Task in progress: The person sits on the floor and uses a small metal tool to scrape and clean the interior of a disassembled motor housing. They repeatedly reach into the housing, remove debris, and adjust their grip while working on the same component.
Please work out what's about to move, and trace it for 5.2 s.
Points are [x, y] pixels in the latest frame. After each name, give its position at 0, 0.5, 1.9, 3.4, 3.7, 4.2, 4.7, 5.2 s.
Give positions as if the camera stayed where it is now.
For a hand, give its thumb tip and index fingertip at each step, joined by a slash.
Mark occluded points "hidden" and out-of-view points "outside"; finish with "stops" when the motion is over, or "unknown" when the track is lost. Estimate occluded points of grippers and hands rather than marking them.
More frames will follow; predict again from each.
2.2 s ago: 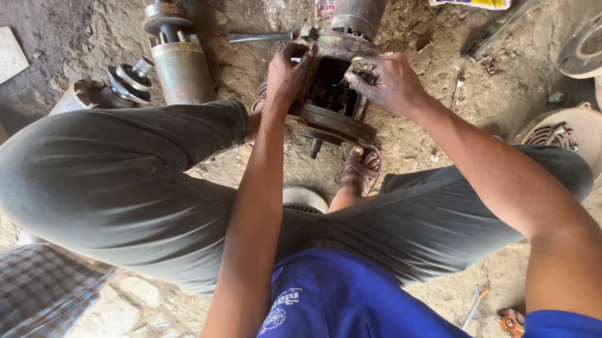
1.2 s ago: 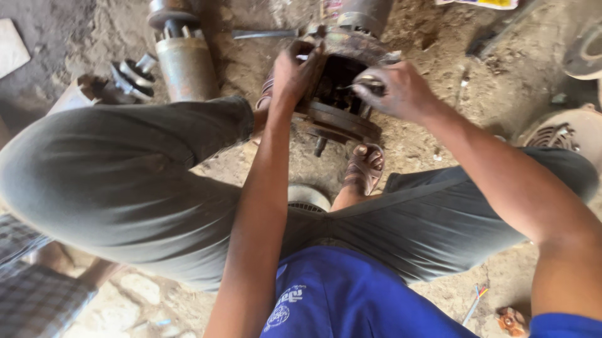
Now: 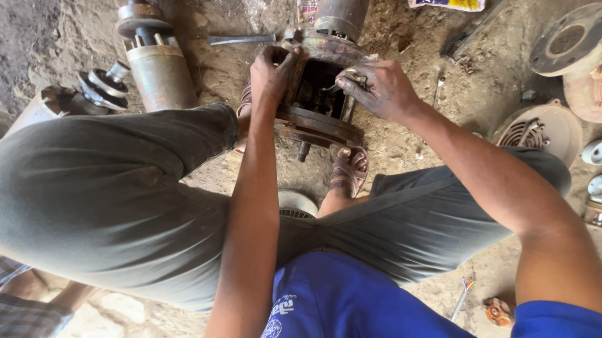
small metal wrench: [345, 81] [347, 78] [294, 60] [342, 76] [354, 84] [334, 39] [361, 85] [292, 55]
left hand: [298, 49]/[285, 54] [302, 41]/[290, 47] [271, 19]/[277, 29] [267, 26]/[267, 36] [271, 25]/[271, 34] [264, 18]/[270, 31] [277, 29]/[280, 38] [267, 31]/[270, 39]
right hand: [346, 87]/[350, 75] [343, 85]/[345, 70] [301, 53]/[299, 54] [336, 80]/[335, 70] [353, 88]/[353, 83] [325, 50]/[333, 44] [356, 91]/[358, 83] [287, 57]/[302, 59]

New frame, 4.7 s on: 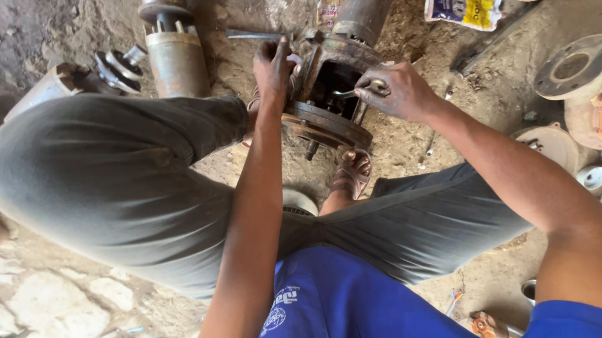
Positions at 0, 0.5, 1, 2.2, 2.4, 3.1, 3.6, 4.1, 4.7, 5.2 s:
small metal wrench: [362, 90] [297, 55] [355, 91] [351, 100] [312, 75] [350, 83] [297, 53] [339, 77] [282, 65] [338, 79]
left hand: [284, 29]/[287, 38] [275, 29]/[277, 38] [279, 32]/[279, 40] [270, 31]/[269, 38] [266, 29]/[266, 37] [281, 28]/[275, 25] [269, 24]/[262, 21] [259, 24]/[252, 28] [248, 24]/[243, 27] [254, 26]/[249, 29]
right hand: [357, 95]/[359, 88] [293, 56]/[307, 60] [347, 98]/[349, 84] [349, 108]/[349, 95] [312, 86]/[315, 81] [339, 87]/[342, 71] [290, 70]/[288, 45] [335, 81]/[343, 67] [284, 65]/[273, 51] [330, 83]/[336, 70]

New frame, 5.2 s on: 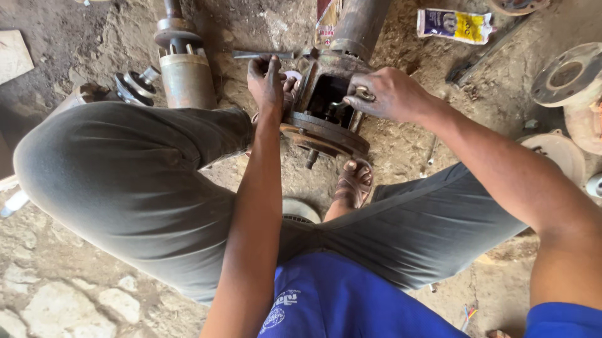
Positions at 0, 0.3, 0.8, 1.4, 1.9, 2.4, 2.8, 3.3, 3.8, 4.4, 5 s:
small metal wrench: [354, 97] [356, 97] [287, 82] [349, 83] [358, 102] [297, 69] [297, 79] [346, 76] [353, 98] [330, 59] [351, 101]
left hand: [275, 48]/[269, 51] [273, 49]/[268, 52] [264, 49]/[261, 53] [270, 47]/[267, 51] [273, 49]/[268, 53] [257, 39]/[251, 43] [268, 44]/[259, 46] [271, 46]/[263, 49] [273, 47]/[268, 51] stops
right hand: [346, 100]/[351, 88] [353, 100]/[359, 88] [287, 80]/[279, 68] [341, 91]/[345, 63] [358, 105]/[364, 98] [291, 73]/[300, 69] [296, 82]/[295, 71] [342, 74]/[348, 68] [351, 103]/[354, 95] [319, 69]/[325, 59] [345, 102]/[348, 95]

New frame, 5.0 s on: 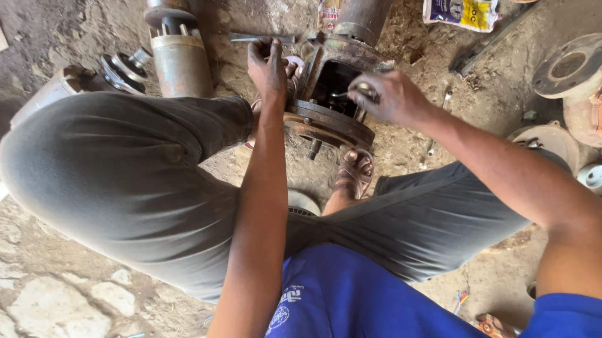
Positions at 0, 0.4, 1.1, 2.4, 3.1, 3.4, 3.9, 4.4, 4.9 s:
small metal wrench: [357, 92] [297, 73] [355, 90] [357, 89] [355, 100] [305, 70] [352, 93] [301, 60] [355, 96]
left hand: [276, 32]/[270, 35] [271, 26]/[265, 29] [275, 32]/[269, 36] [292, 38]/[284, 36] [292, 39]/[285, 38] [286, 40]/[279, 39] [287, 39]/[279, 41] [278, 41]/[270, 41] [282, 41]/[277, 44]
right hand: [351, 94]/[353, 85] [293, 67]/[307, 70] [352, 90]/[357, 76] [359, 96]/[362, 72] [347, 106]/[351, 96] [318, 63]/[317, 72] [351, 95]/[353, 65] [295, 68]/[304, 66] [351, 101]/[357, 74]

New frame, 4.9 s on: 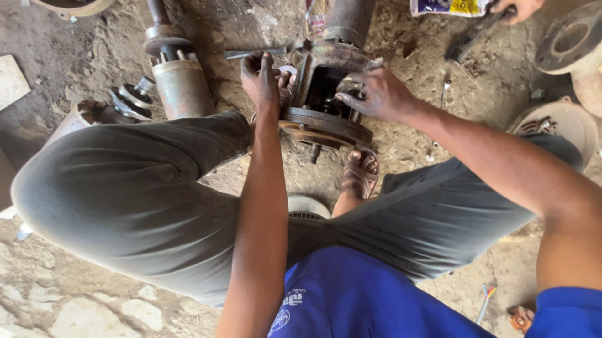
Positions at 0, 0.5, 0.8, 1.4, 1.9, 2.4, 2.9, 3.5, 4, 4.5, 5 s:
small metal wrench: [344, 91] [346, 98] [352, 81] [312, 92] [359, 86] [340, 94] [343, 71] [349, 98] [337, 69] [347, 101] [339, 73]
right hand: [340, 96]/[344, 69] [340, 103]/[343, 94] [350, 88]/[356, 68] [303, 99]/[303, 86] [355, 87]/[359, 78] [333, 102]/[335, 94] [340, 73]/[344, 66] [344, 104]/[347, 96] [336, 73]/[341, 65] [344, 105]/[345, 97] [338, 77]/[341, 64]

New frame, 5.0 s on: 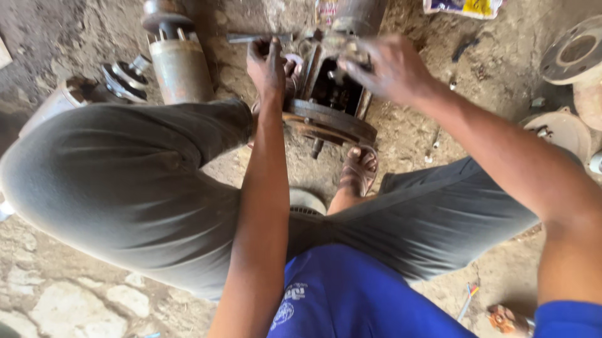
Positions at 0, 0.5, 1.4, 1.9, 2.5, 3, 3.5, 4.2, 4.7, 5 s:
small metal wrench: [346, 60] [343, 86] [361, 91] [315, 81] [349, 91] [352, 86] [352, 64] [361, 90] [296, 63] [363, 85]
right hand: [345, 64]/[349, 50] [336, 95]/[337, 83] [359, 99]/[360, 87] [317, 81]/[323, 80] [350, 98]/[351, 89] [347, 94]/[351, 80] [347, 76]/[355, 62] [361, 93]/[360, 83] [295, 70]/[302, 65] [357, 89]/[363, 81]

